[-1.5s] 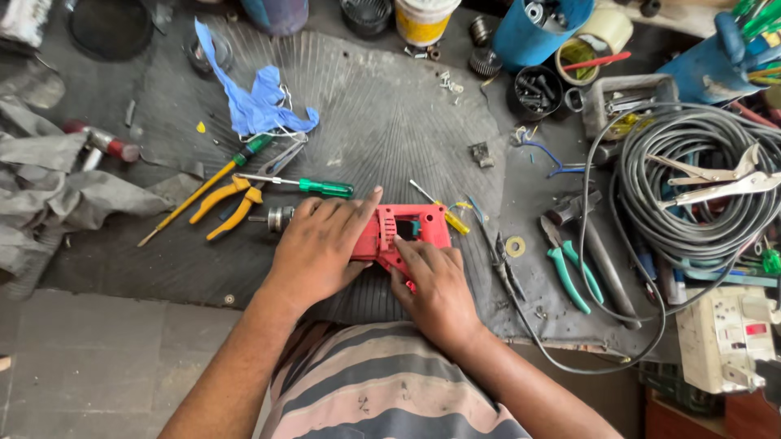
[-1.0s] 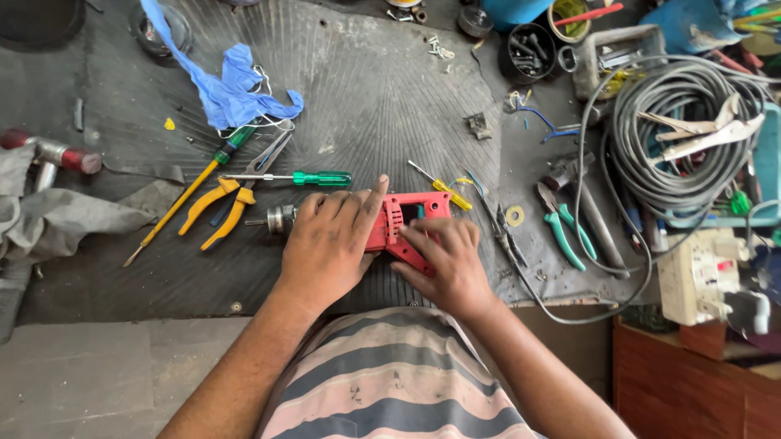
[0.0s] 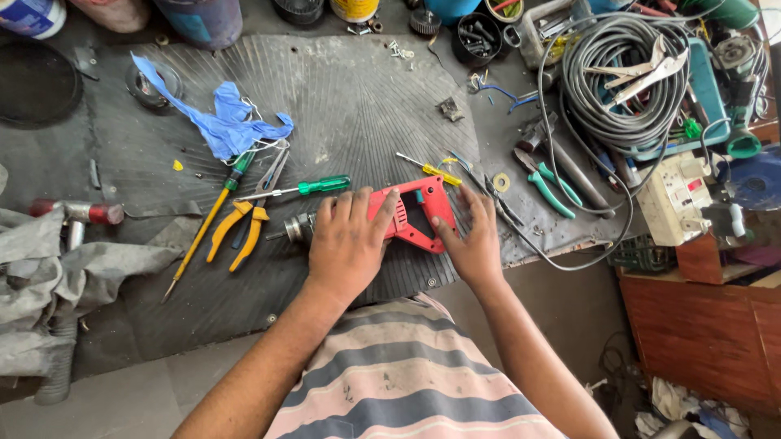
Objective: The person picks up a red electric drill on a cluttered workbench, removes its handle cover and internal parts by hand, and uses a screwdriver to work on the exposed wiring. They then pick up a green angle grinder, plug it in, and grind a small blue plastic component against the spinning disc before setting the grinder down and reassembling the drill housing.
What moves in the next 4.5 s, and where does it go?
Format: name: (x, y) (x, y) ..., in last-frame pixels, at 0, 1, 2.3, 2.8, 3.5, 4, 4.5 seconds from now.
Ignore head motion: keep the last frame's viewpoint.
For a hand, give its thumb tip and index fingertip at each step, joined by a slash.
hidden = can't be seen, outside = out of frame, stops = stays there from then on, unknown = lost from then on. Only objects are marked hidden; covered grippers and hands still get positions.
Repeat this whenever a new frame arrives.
red electric drill: (372, 221) (379, 228) (445, 249) (442, 245) (449, 241) (444, 231) (438, 231)
red plastic handle cover: (422, 216) (433, 238) (499, 253) (507, 252) (518, 257) (500, 232) (486, 232)
black switch with teal trigger: (419, 196) (428, 220) hidden hidden hidden hidden hidden
left hand: (386, 235)/(393, 187) (393, 258)/(409, 190) (500, 269)/(495, 230) (513, 264)/(509, 226) (519, 263)/(529, 231) (524, 246)/(513, 202) (473, 249)/(463, 206)
right hand: (435, 222)/(463, 184) (446, 231)/(422, 223) (500, 272)/(486, 266) (494, 274)/(480, 258) (493, 278)/(482, 257) (488, 264)/(467, 243) (486, 257)/(468, 238)

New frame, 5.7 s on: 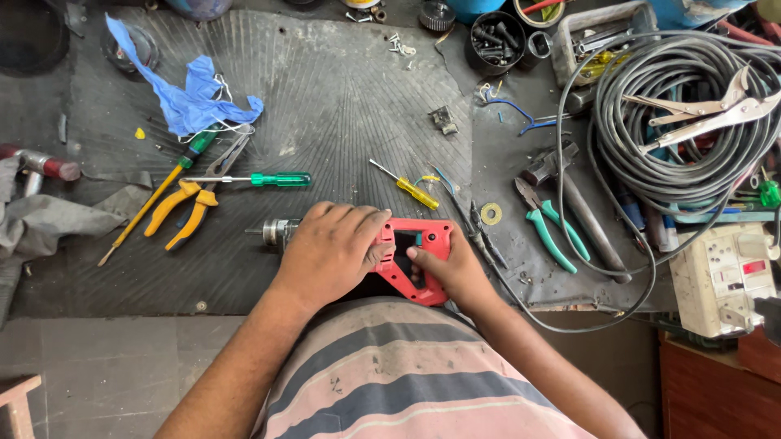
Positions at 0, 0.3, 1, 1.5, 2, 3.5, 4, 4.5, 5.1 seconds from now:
red electric drill: (356, 244) (354, 244) (350, 238) (346, 221) (355, 215) (349, 234) (345, 233) (347, 235) (346, 251)
black switch with teal trigger: (419, 239) (416, 236) (413, 225) (409, 227) (419, 216) (411, 233) (408, 232) (408, 236) (409, 247)
left hand: (394, 254)/(384, 214) (376, 282)/(375, 211) (366, 265)/(394, 206) (397, 264)/(409, 243) (412, 259)/(417, 226) (361, 252)/(376, 218) (364, 258)/(377, 216) (365, 249)/(377, 223) (363, 263)/(374, 238)
right hand: (413, 252)/(424, 238) (413, 255)/(419, 239) (440, 258)/(428, 273) (453, 244)/(439, 284) (429, 267)/(441, 232) (434, 286)/(434, 272) (431, 281)/(437, 262) (432, 257)/(433, 240) (439, 248)/(435, 243)

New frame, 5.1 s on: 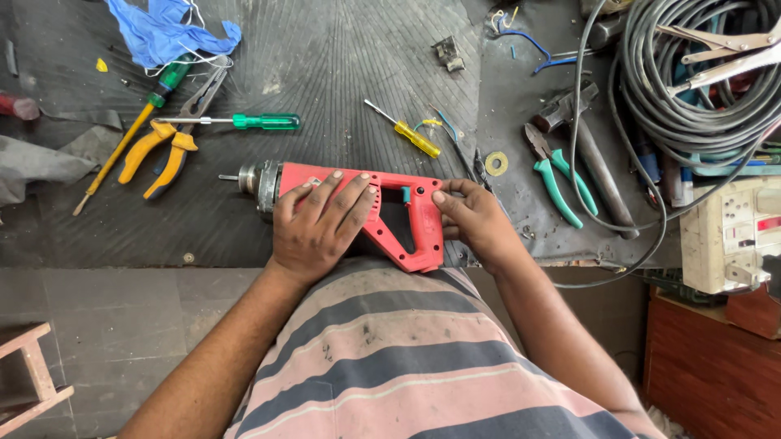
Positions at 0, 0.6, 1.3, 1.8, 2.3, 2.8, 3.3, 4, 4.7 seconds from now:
red electric drill: (339, 199) (336, 204) (337, 216) (337, 221) (340, 209) (338, 200) (339, 200) (340, 200) (343, 205)
red plastic handle cover: (408, 219) (401, 204) (409, 220) (410, 237) (415, 218) (414, 207) (385, 203) (486, 191) (522, 197)
left hand: (357, 212)/(369, 185) (393, 176)/(380, 162) (396, 198)/(384, 184) (400, 212)/(386, 201) (390, 188)/(390, 176) (395, 192)/(390, 163) (345, 228)/(339, 172) (344, 236)/(340, 163) (349, 234)/(345, 166)
right hand: (439, 198)/(435, 192) (419, 195)/(423, 153) (404, 225)/(389, 205) (404, 238)/(394, 224) (453, 160)/(402, 194) (435, 189)/(444, 151) (370, 225)/(369, 163) (508, 218)/(470, 121) (616, 162)/(524, 123)

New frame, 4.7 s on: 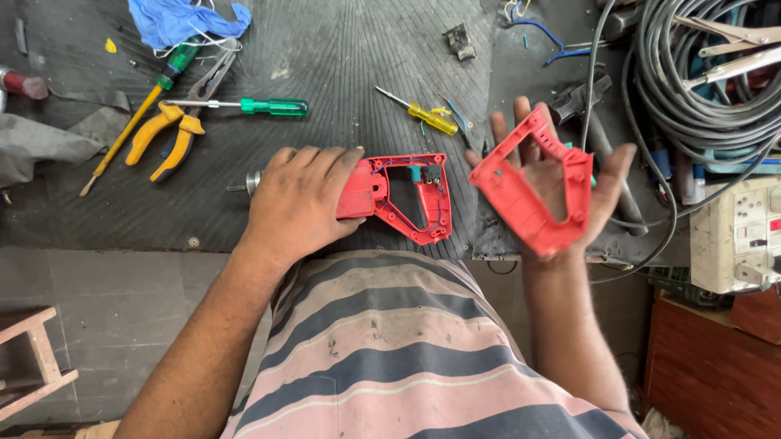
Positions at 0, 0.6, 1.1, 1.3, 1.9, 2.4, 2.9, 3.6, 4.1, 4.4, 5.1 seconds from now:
red plastic handle cover: (533, 185) (414, 225) (344, 97) (323, 66) (319, 59) stops
dusty grey-black switch: (459, 41) (459, 41) (459, 41) (458, 38) (397, 168) (352, 142) (357, 137) (396, 156) (402, 157) (404, 179) (403, 176)
left hand: (356, 220)/(355, 151) (357, 234)/(367, 154) (306, 118)/(301, 87) (294, 88)/(274, 50) (395, 181)/(396, 149) (361, 160)/(358, 124) (358, 151)/(369, 121) (401, 172)/(396, 144) (399, 174)/(400, 141) (407, 198)/(408, 167) (401, 194)/(405, 163)
right hand: (632, 150)/(538, 110) (428, 207)/(420, 172) (461, 75)/(476, 49) (452, 46)/(484, 37) (413, 182)/(415, 165) (430, 189)/(424, 154) (430, 185)/(426, 160) (433, 194)/(429, 161) (438, 198)/(429, 165) (426, 201)/(431, 171) (415, 206)/(423, 175)

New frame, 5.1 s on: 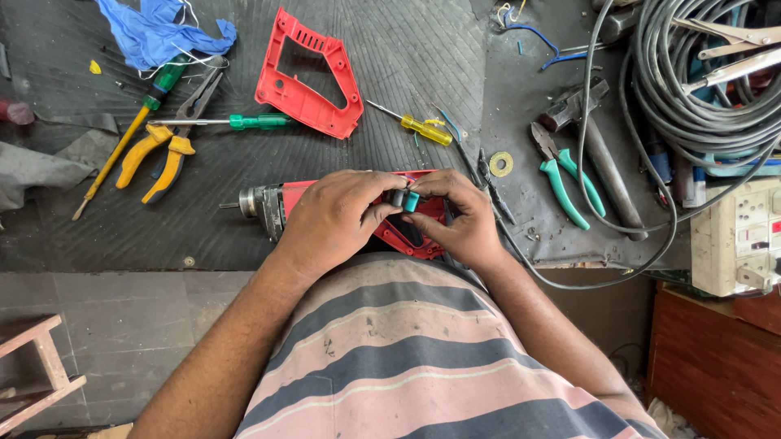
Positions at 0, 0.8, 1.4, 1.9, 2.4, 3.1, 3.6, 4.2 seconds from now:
dusty grey-black switch: (395, 198) (392, 197) (393, 198) (391, 195) (391, 188) (271, 201) (181, 211) (181, 211)
black switch with teal trigger: (416, 202) (418, 197) (418, 196) (418, 195) (419, 195) (419, 197) (418, 199) (429, 183)
left hand: (394, 213)/(398, 183) (400, 219)/(394, 182) (401, 220)/(393, 183) (398, 216)/(393, 180) (394, 205)/(392, 170) (333, 169)/(211, 132) (384, 190)/(356, 124) (396, 209)/(405, 161)
right hand: (410, 221)/(417, 191) (414, 219)/(416, 186) (414, 219)/(416, 186) (415, 218)/(417, 185) (416, 218)/(417, 185) (415, 220)/(418, 187) (414, 220)/(417, 189) (423, 207)/(426, 171)

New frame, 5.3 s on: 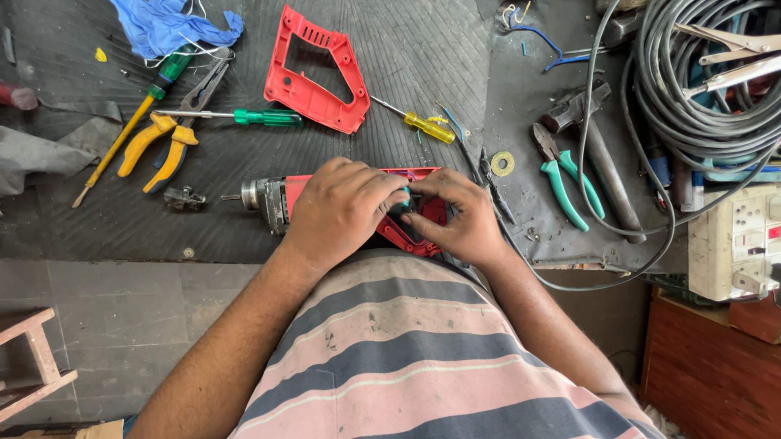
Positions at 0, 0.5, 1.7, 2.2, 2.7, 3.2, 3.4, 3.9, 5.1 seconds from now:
dusty grey-black switch: (184, 199) (184, 199) (390, 212) (385, 213) (386, 213) (385, 214) (371, 201) (192, 167) (177, 172)
black switch with teal trigger: (408, 199) (410, 195) (411, 213) (407, 212) (410, 212) (410, 211) (410, 211) (467, 177) (452, 206)
left hand: (408, 205)/(398, 181) (379, 183)/(379, 164) (378, 227)/(373, 206) (370, 225)/(368, 210) (372, 224)/(368, 212) (372, 224)/(368, 212) (354, 216)/(347, 199) (210, 192)/(177, 178) (403, 255)/(397, 194)

